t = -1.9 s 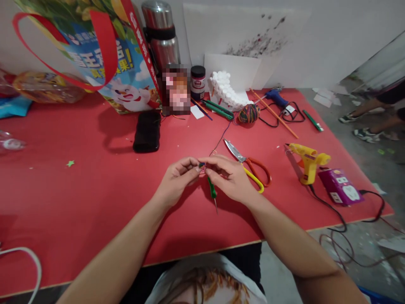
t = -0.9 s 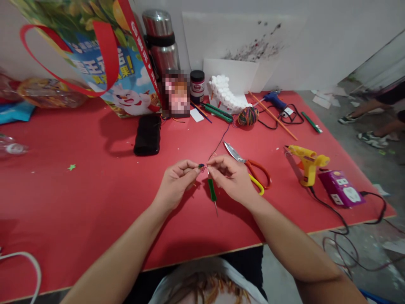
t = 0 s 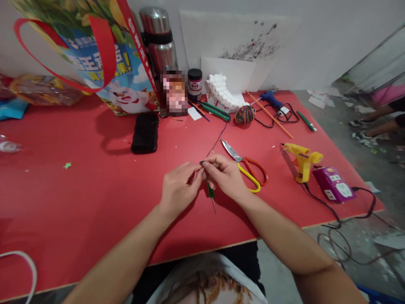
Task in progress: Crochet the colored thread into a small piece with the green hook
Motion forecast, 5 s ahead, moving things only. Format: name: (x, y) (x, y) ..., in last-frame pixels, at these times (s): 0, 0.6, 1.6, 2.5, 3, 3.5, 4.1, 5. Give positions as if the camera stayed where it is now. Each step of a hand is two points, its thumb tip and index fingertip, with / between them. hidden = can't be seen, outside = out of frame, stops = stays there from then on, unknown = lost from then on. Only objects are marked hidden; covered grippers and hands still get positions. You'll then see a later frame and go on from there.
left hand: (203, 173)/(206, 173) (200, 167)/(197, 168) (201, 167)/(198, 168) (198, 166)/(199, 159) (203, 170)/(206, 163) (201, 168)/(199, 164) (203, 171)/(198, 171) (197, 162)/(198, 168)

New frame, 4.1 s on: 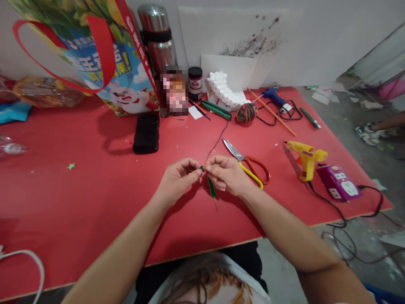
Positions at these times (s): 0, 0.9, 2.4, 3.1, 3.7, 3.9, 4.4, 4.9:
small crochet piece of colored thread: (202, 168) (201, 166) (201, 166) (200, 163) (200, 162) (198, 160) (203, 166) (204, 169)
left hand: (204, 171)/(200, 170) (198, 162)/(199, 168) (201, 165)/(197, 166) (200, 163)/(195, 162) (198, 167)/(199, 167) (195, 165)/(198, 165) (201, 166)/(199, 166) (205, 171)/(200, 172)
right hand: (206, 167)/(209, 169) (205, 167)/(208, 167) (209, 170)/(212, 174) (205, 169)/(207, 171) (202, 170)/(204, 164) (204, 167)/(206, 159) (207, 164)/(209, 167) (205, 170)/(209, 171)

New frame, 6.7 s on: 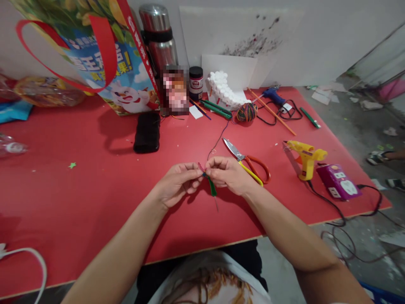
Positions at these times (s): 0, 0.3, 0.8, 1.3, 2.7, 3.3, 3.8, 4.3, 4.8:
green crochet hook: (213, 187) (213, 187) (213, 187) (213, 187) (213, 187) (213, 187) (209, 183) (217, 188) (219, 134)
small crochet piece of colored thread: (204, 174) (204, 169) (204, 172) (203, 167) (201, 167) (199, 167) (180, 154) (173, 150) (183, 153)
left hand: (206, 172)/(201, 173) (205, 169)/(199, 170) (208, 175)/(202, 175) (206, 170)/(200, 169) (204, 171)/(198, 173) (201, 169)/(198, 169) (181, 155)/(178, 155) (174, 151)/(167, 152) (184, 153)/(178, 156)
right hand: (206, 174)/(208, 171) (206, 167)/(209, 167) (206, 172)/(210, 173) (204, 168)/(209, 169) (202, 170)/(205, 162) (215, 158)/(216, 163) (215, 187)/(217, 184) (217, 188)/(221, 186) (219, 133)/(224, 139)

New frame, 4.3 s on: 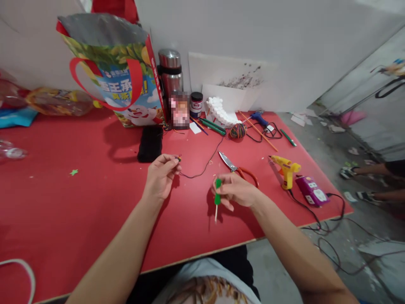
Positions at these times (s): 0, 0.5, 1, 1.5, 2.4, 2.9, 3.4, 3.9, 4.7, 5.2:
green crochet hook: (218, 192) (221, 149) (213, 149) (206, 159) (206, 162) (207, 164) (208, 164) (209, 166) (209, 166) (211, 163)
small crochet piece of colored thread: (179, 160) (187, 163) (187, 161) (192, 164) (195, 165) (196, 167) (194, 165) (195, 166) (188, 165) (184, 160)
left hand: (180, 161)/(174, 162) (188, 162)/(183, 165) (187, 161)/(182, 164) (193, 166)/(191, 168) (195, 169)/(196, 164) (194, 171)/(197, 165) (195, 169)/(193, 161) (196, 168)/(194, 158) (189, 165)/(188, 158) (185, 161)/(186, 154)
right hand: (217, 193)/(219, 191) (219, 147)/(222, 153) (218, 152)/(217, 158) (197, 165)/(197, 165) (196, 166)/(199, 169) (196, 168)/(198, 171) (197, 168)/(198, 170) (201, 171)/(198, 169) (195, 171)/(195, 174) (199, 168)/(198, 171)

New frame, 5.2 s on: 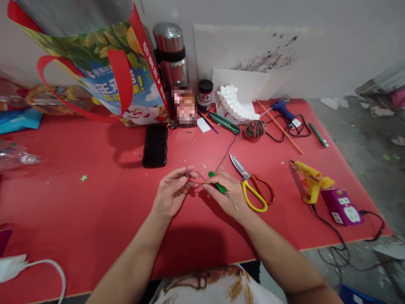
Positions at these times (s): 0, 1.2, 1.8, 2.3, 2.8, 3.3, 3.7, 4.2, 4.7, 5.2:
green crochet hook: (219, 185) (225, 178) (211, 190) (223, 182) (224, 183) (221, 168) (194, 122) (200, 121) (230, 175) (192, 126)
small crochet piece of colored thread: (188, 176) (201, 182) (197, 182) (192, 176) (189, 175) (192, 175) (181, 169) (181, 168) stops
left hand: (189, 178)/(191, 168) (202, 183)/(198, 179) (198, 182)/(193, 178) (193, 176)/(191, 171) (191, 175)/(189, 169) (194, 175)/(192, 167) (184, 170)/(181, 161) (184, 170)/(182, 161) (187, 173)/(185, 164) (187, 172)/(185, 163)
right hand: (205, 185)/(204, 188) (213, 175)/(211, 180) (200, 189)/(199, 193) (212, 181)/(209, 175) (219, 178)/(211, 171) (214, 173)/(202, 167) (192, 131)/(184, 131) (195, 131)/(186, 127) (224, 169)/(214, 158) (194, 136)/(187, 134)

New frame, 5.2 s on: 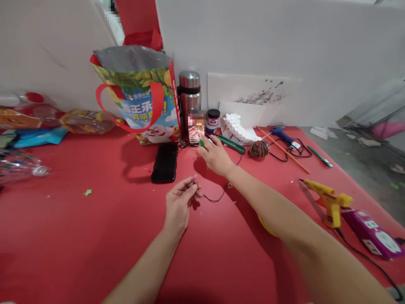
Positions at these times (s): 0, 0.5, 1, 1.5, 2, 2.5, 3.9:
green crochet hook: (202, 144) (196, 137) (244, 180) (229, 194) (251, 186) (240, 203) (244, 199)
small crochet piece of colored thread: (196, 182) (196, 183) (199, 186) (209, 191) (204, 190) (204, 190) (207, 192)
left hand: (199, 185)/(196, 177) (199, 185)/(196, 177) (203, 188)/(200, 179) (213, 196)/(209, 185) (208, 193)/(204, 181) (207, 192)/(204, 182) (211, 195)/(208, 184)
right hand: (204, 152)/(196, 151) (197, 145)/(191, 142) (232, 172)/(223, 165) (215, 196)/(213, 191) (242, 179)/(232, 168) (240, 193)/(225, 191) (244, 188)/(230, 190)

